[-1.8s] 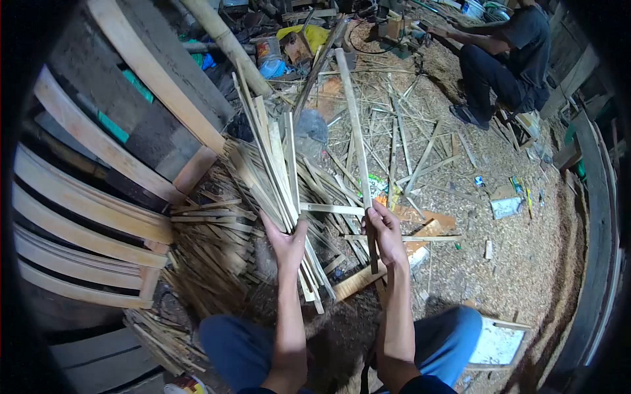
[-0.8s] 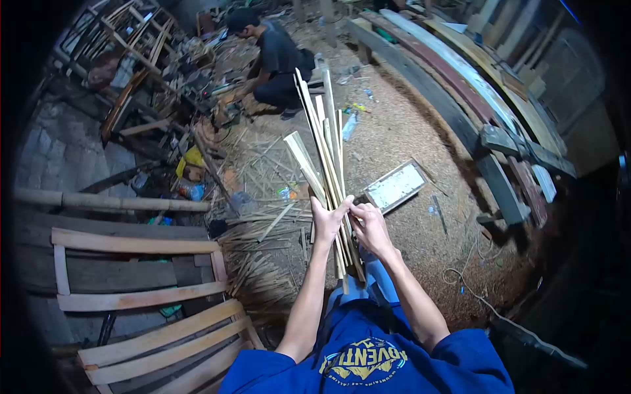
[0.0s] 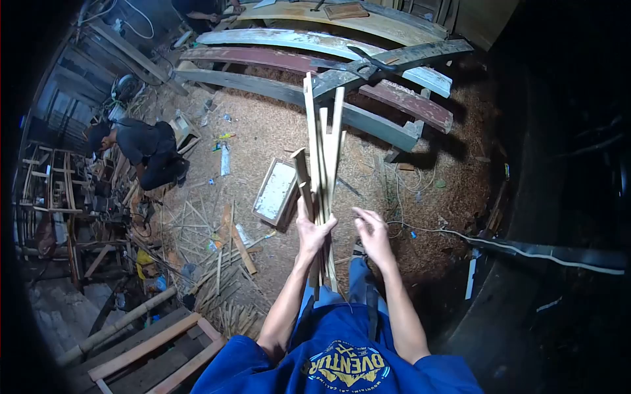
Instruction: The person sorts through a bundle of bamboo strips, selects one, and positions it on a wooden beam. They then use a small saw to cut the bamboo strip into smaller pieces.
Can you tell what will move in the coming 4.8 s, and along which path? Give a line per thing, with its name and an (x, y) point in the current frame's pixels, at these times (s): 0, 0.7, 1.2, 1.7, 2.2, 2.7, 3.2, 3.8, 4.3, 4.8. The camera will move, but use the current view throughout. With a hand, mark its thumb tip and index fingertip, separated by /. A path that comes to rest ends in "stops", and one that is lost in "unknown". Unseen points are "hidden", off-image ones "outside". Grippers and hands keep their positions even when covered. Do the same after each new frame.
bundle of bamboo strips: (321, 187) (381, 104) (410, 54) (449, 43) (456, 22) (441, 14) (446, 15) (443, 16) (419, 4) outside
left hand: (333, 215)/(312, 192) (394, 123)/(377, 107) (424, 69)/(409, 56) (465, 54)/(449, 47) (470, 33)/(458, 26) (454, 23)/(441, 16) (458, 21)/(446, 16) (457, 21)/(447, 18) (432, 4)/(425, 5) outside
right hand: (356, 221)/(355, 209) (419, 136)/(415, 134) (438, 76)/(433, 76) (470, 44)/(464, 40) (475, 26)/(470, 22) (467, 17)/(461, 14) (455, 8)/(449, 5) (452, 8)/(446, 6) outside outside

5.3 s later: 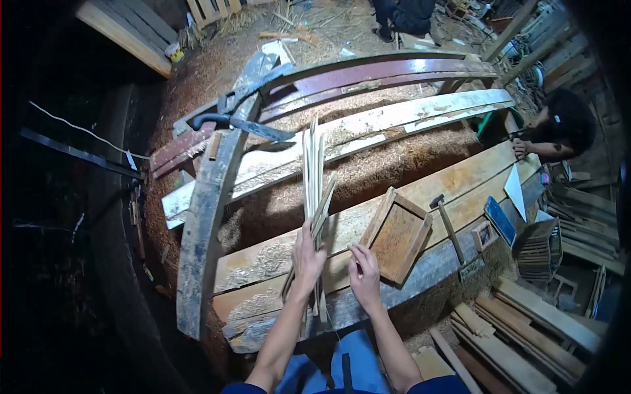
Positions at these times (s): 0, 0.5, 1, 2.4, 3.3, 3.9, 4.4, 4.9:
bundle of bamboo strips: (313, 217) (331, 163) (329, 171) (332, 171) (323, 183) (323, 189) (326, 184) (326, 184)
left hand: (323, 244)/(309, 219) (335, 192)/(319, 171) (315, 219)/(307, 214) (321, 213)/(325, 214) (308, 228)/(304, 216) (306, 231)/(306, 223) (300, 228)/(300, 219) (307, 231)/(300, 214)
right hand: (352, 261)/(351, 247) (358, 207)/(357, 196) (327, 219)/(335, 201) (320, 262)/(319, 252) (312, 251)/(315, 246) (305, 257)/(308, 253) (308, 255)/(312, 250) (321, 254)/(323, 250)

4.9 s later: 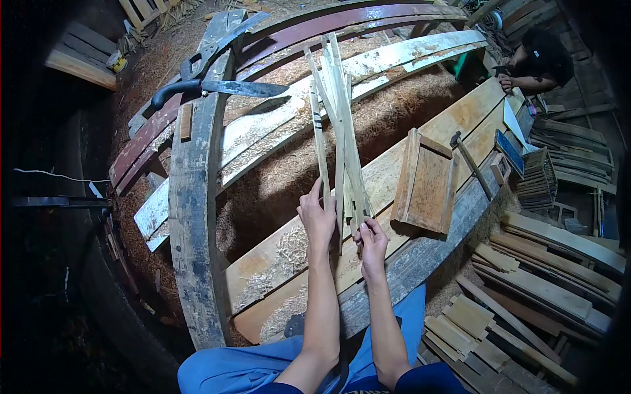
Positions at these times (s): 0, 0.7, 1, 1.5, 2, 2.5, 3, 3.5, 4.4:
bamboo strip with black marks: (320, 151) (319, 151) (318, 155) (319, 157) (318, 157) (319, 154) (313, 157) (186, 175) (187, 178)
plain flat bamboo strip: (340, 171) (340, 171) (335, 168) (327, 161) (324, 160) (323, 157) (316, 158) (189, 175) (184, 184)
thin narrow bamboo strip: (356, 163) (372, 140) stops
left hand: (333, 199)/(319, 181) (325, 199)/(317, 187) (318, 198)/(312, 189) (320, 199)/(316, 192) (319, 196)/(319, 191) (321, 194)/(320, 188) (314, 201)/(309, 194) (207, 207)/(187, 200) (202, 170)/(186, 152)
right hand: (361, 224)/(359, 217) (376, 202)/(381, 195) (335, 234)/(344, 223) (332, 210)/(333, 203) (334, 205)/(335, 196) (319, 218)/(331, 197) (315, 232)/(325, 213) (236, 215)/(231, 195) (251, 196)/(249, 175)

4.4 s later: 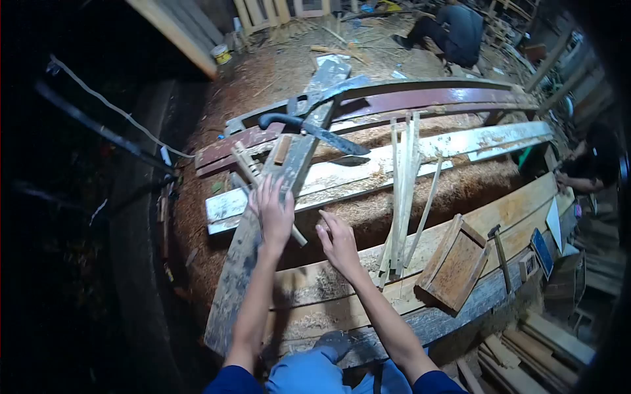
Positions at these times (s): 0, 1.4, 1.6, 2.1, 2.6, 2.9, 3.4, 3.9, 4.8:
long pale bamboo strip: (396, 192) (289, 171) (268, 179) (372, 169) (405, 191) (404, 179) (405, 157) (303, 163) (272, 187)
left hand: (290, 196)/(282, 178) (286, 225)/(283, 213) (263, 224)/(259, 214) (328, 219)/(330, 208) (369, 229)/(371, 218) (380, 227)/(386, 212) (386, 219)/(392, 200) (292, 228)/(272, 220) (273, 221)/(256, 209)
right hand: (319, 228)/(323, 213) (319, 248)/(322, 231) (306, 242)/(306, 224) (376, 246)/(387, 231) (399, 257)/(413, 246) (403, 250)/(416, 236) (399, 232)/(406, 222) (333, 238)/(336, 225) (305, 245)/(305, 227)

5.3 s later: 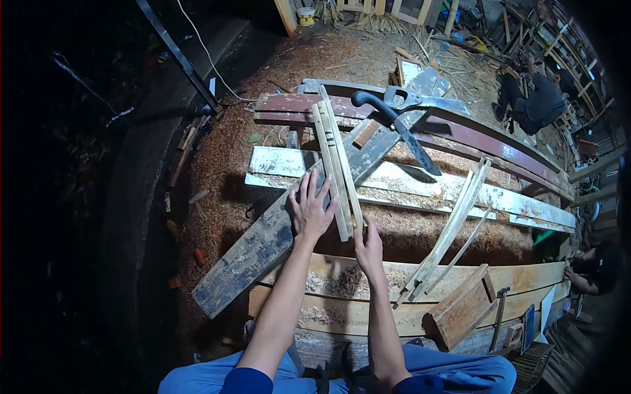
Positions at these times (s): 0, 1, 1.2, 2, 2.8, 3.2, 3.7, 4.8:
tan flat bamboo strip: hidden hidden hidden hidden (462, 220) (459, 215) (387, 174) (332, 168)
left hand: (336, 198)/(329, 177) (335, 197)/(324, 175) (384, 221)/(376, 199) (415, 264)/(415, 247) (405, 256)/(406, 246) (415, 251)/(417, 243) (339, 205)/(337, 194) (331, 193)/(328, 176)
right hand: (358, 230)/(364, 216) (390, 231)/(399, 220) (428, 258)/(442, 253) (431, 264)/(439, 261) (419, 267)/(430, 268) (440, 258)/(438, 254) (390, 236)/(387, 229) (342, 229)/(349, 204)

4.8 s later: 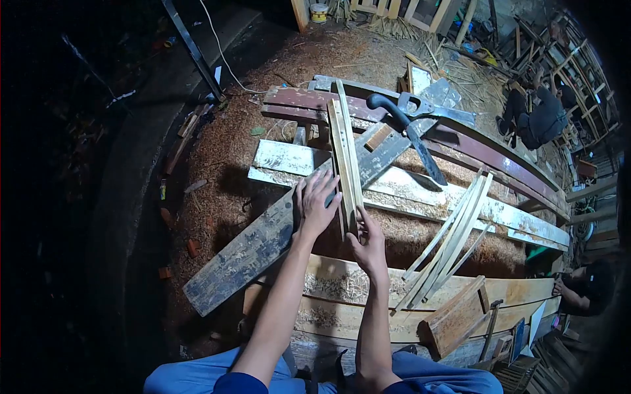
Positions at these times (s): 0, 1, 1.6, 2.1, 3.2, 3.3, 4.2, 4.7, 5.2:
long pale bamboo strip: (351, 158) (351, 158) (353, 162) (354, 161) (356, 169) (356, 168) (355, 172) (354, 163) (356, 160)
right hand: (349, 233)/(358, 208) (353, 241)/(367, 219) (350, 249)/(358, 229) (348, 250)/(354, 232) (364, 237)/(368, 227) (366, 238)/(368, 229) (365, 265)/(373, 234) (357, 250)/(365, 230) (355, 245)/(362, 225)

